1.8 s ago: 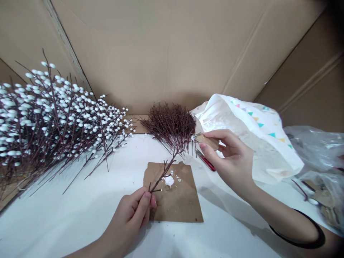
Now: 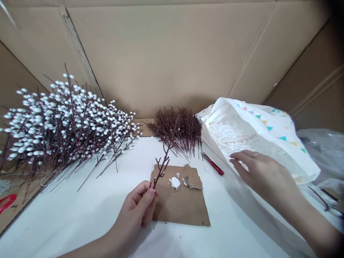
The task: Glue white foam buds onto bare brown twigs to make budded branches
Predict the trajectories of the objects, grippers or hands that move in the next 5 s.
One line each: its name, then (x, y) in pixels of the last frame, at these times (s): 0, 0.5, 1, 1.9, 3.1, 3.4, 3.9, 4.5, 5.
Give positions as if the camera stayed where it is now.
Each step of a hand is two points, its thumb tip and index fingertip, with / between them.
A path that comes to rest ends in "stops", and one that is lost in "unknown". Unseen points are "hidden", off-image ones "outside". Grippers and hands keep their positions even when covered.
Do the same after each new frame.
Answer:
brown branching twig: (161, 170) (162, 172) (163, 176) (166, 181) (168, 183) (168, 181) (170, 182) (170, 183) (160, 177)
white foam bud: hidden hidden (185, 195) (171, 200) (169, 201) (169, 200) (169, 203) (168, 202) (163, 194)
left hand: (156, 186)/(155, 200) (162, 189)/(153, 202) (165, 193)/(158, 209) (166, 196)/(167, 212) (168, 198)/(164, 216) (167, 197)/(164, 215) (167, 199)/(160, 216) (168, 200)/(158, 219) (160, 193)/(158, 208)
right hand: (233, 162)/(230, 165) (238, 163)/(235, 165) (186, 195)/(186, 195) (169, 200)/(172, 201) (168, 201)/(169, 203) (168, 200)/(169, 201) (168, 202)/(170, 204) (167, 205)/(168, 204) (171, 195)/(170, 195)

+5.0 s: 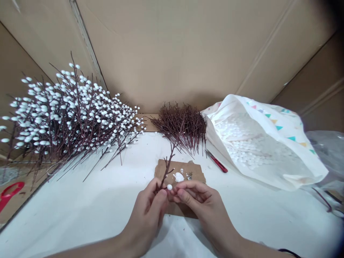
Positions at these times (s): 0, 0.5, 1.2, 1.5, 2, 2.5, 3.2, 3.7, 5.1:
brown branching twig: (167, 171) (174, 170) (178, 174) (176, 173) (177, 174) (178, 174) (199, 192) (215, 212) (222, 235)
white foam bud: (169, 187) (170, 195) (171, 195) (170, 194) (169, 193) (170, 196) (171, 204) (172, 211) (173, 212)
white foam bud: hidden hidden hidden (201, 181) (193, 188) (196, 187) (198, 184) (194, 189) (191, 217)
left hand: (167, 186)/(164, 201) (165, 183)/(164, 197) (169, 181)/(166, 195) (169, 180)/(167, 192) (167, 180)/(169, 191) (169, 182)/(177, 195) (184, 206)/(172, 207) (185, 209)/(177, 217) (186, 214)/(183, 224)
right hand: (178, 188)/(177, 189) (245, 164)/(248, 169) (226, 159)/(224, 159) (202, 186)/(200, 183) (194, 191)/(191, 189) (197, 191)/(195, 187) (200, 185)/(198, 185) (194, 192)/(191, 190) (190, 217)/(188, 214)

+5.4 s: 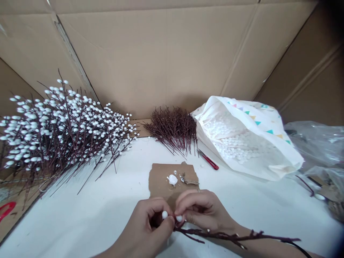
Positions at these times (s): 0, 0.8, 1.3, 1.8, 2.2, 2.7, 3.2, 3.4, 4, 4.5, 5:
brown branching twig: (210, 235) (206, 222) (200, 203) (199, 209) (190, 193) (175, 185) (177, 190) stops
white foam bud: (164, 214) (163, 211) (163, 209) (170, 213) (176, 216) (168, 226) (159, 238) (160, 238) hidden hidden hidden
white foam bud: (179, 218) (176, 213) (175, 207) (167, 210) hidden hidden hidden hidden hidden hidden hidden
white foam bud: hidden hidden hidden hidden hidden (206, 162) (191, 218) (184, 217) (179, 218) stops
left hand: (175, 215)/(173, 228) (173, 209)/(171, 222) (175, 210)/(168, 207) (181, 220)/(176, 216) (178, 209)/(178, 220) (172, 202)/(168, 214) (172, 216)/(168, 222) (175, 217)/(169, 223) (180, 213)/(169, 222) stops
right hand: (178, 218)/(174, 217) (179, 213)/(172, 209) (234, 150)/(233, 151) (239, 156)/(236, 160) (240, 149)/(241, 156) (207, 163)/(206, 164) (198, 220)/(191, 224) (190, 218)/(185, 223) (189, 219)/(179, 221) stops

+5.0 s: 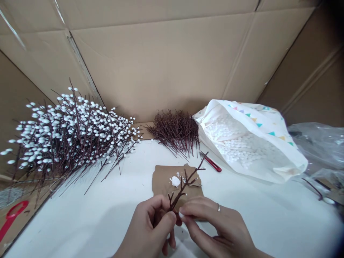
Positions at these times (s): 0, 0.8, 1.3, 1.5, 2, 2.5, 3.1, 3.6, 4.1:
brown branching twig: (181, 192) (182, 193) (184, 192) (185, 192) (189, 201) (180, 200) (175, 198) (178, 199) (177, 201)
white foam bud: hidden hidden (168, 236) (164, 231) (156, 220) (150, 211) hidden hidden hidden
white foam bud: (181, 214) (179, 218) (182, 214) (178, 214) (167, 224) (166, 210) (166, 207) hidden hidden
left hand: (182, 212)/(172, 220) (183, 218)/(169, 222) (180, 207)/(175, 217) (178, 198)/(172, 208) (177, 199)/(167, 214) (164, 199)/(169, 202) (162, 197)/(167, 199) (172, 198)/(175, 200) (171, 198)/(174, 200)
right hand: (190, 217)/(181, 217) (189, 220)/(179, 223) (191, 215)/(182, 215) (190, 225)/(181, 220) (234, 149)/(232, 151) (237, 158)/(236, 164) (227, 156)/(227, 158) (181, 192)/(178, 194) (180, 195)/(178, 200)

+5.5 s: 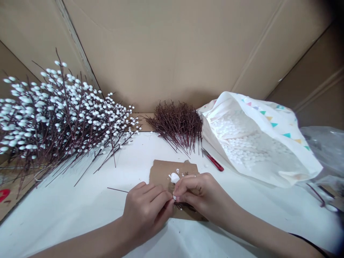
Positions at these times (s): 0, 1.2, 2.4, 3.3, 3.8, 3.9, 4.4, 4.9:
brown branching twig: (176, 204) (177, 187) (179, 209) stops
white foam bud: (175, 197) (165, 180) (181, 217) stops
left hand: (170, 197)/(172, 204) (161, 183)/(166, 187) (171, 219)/(175, 213) (173, 217)/(175, 214) (176, 214)/(176, 216) stops
right hand: (177, 195)/(174, 206) (242, 152)/(239, 159) (185, 214)/(186, 219) (183, 223)/(188, 224) (180, 227)/(187, 222) (180, 225)/(187, 222) (178, 224)/(185, 222) (175, 219)/(184, 219)

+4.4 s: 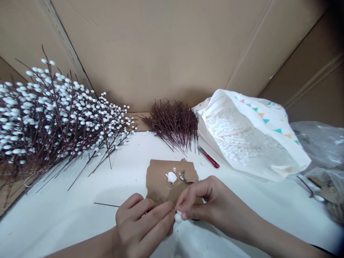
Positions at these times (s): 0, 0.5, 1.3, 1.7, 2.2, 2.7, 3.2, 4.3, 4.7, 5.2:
brown branching twig: (175, 211) (174, 210) (180, 199) (179, 196) (187, 208) (196, 219) (192, 216) (171, 178) stops
white foam bud: hidden hidden hidden hidden hidden hidden hidden (151, 224) (150, 215) (149, 216)
white foam bud: hidden hidden hidden hidden (160, 209) (161, 212) (162, 215) (154, 208) (153, 202) (154, 202)
white foam bud: hidden hidden hidden hidden hidden hidden hidden (165, 205) (164, 197) (165, 198)
white foam bud: (178, 217) (178, 215) (171, 201) (167, 196) (175, 202) (184, 209) (178, 203) (156, 181) (156, 177) (157, 178)
white foam bud: (180, 213) (178, 210) (174, 197) (170, 194) (179, 201) (189, 209) (184, 206) (162, 180) stops
left hand: (174, 215)/(174, 215) (173, 216)/(174, 214) (162, 197)/(170, 198) (161, 195)/(167, 197) (168, 202)/(174, 206) (178, 208)/(184, 216) (176, 203)/(180, 210) (171, 187)/(165, 197) (170, 182)/(163, 192) (170, 182)/(163, 192)
right hand: (174, 224)/(182, 221) (172, 219)/(181, 218) (205, 160)/(200, 160) (197, 164)/(190, 170) (193, 170)/(174, 169) (193, 181)/(168, 169) (194, 167)/(176, 162) (197, 177)/(185, 164) (197, 180)/(179, 168) (194, 179)/(178, 170)

